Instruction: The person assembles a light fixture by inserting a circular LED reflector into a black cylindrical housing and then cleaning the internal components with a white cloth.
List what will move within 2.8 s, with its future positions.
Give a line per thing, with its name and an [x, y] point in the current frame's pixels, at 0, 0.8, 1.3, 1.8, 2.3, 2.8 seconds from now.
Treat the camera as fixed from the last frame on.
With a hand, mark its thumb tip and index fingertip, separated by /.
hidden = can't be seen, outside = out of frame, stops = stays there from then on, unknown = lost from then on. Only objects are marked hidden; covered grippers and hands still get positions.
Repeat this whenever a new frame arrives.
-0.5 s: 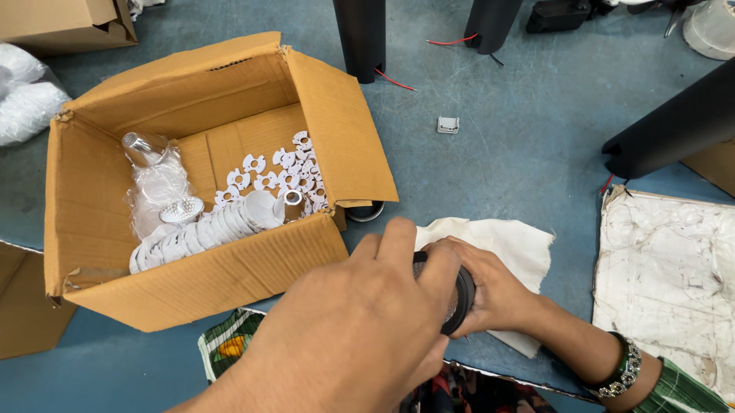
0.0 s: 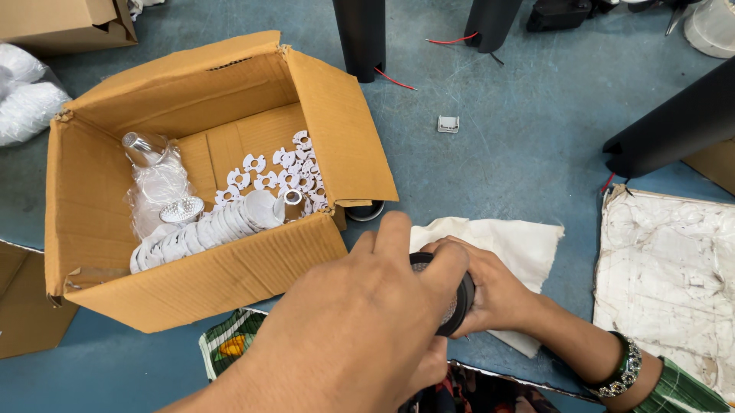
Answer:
left hand: [432, 356]/[428, 275] [445, 360]/[429, 266] [417, 339]/[428, 279] [425, 352]/[427, 287] [423, 326]/[435, 290] [414, 370]/[449, 297]

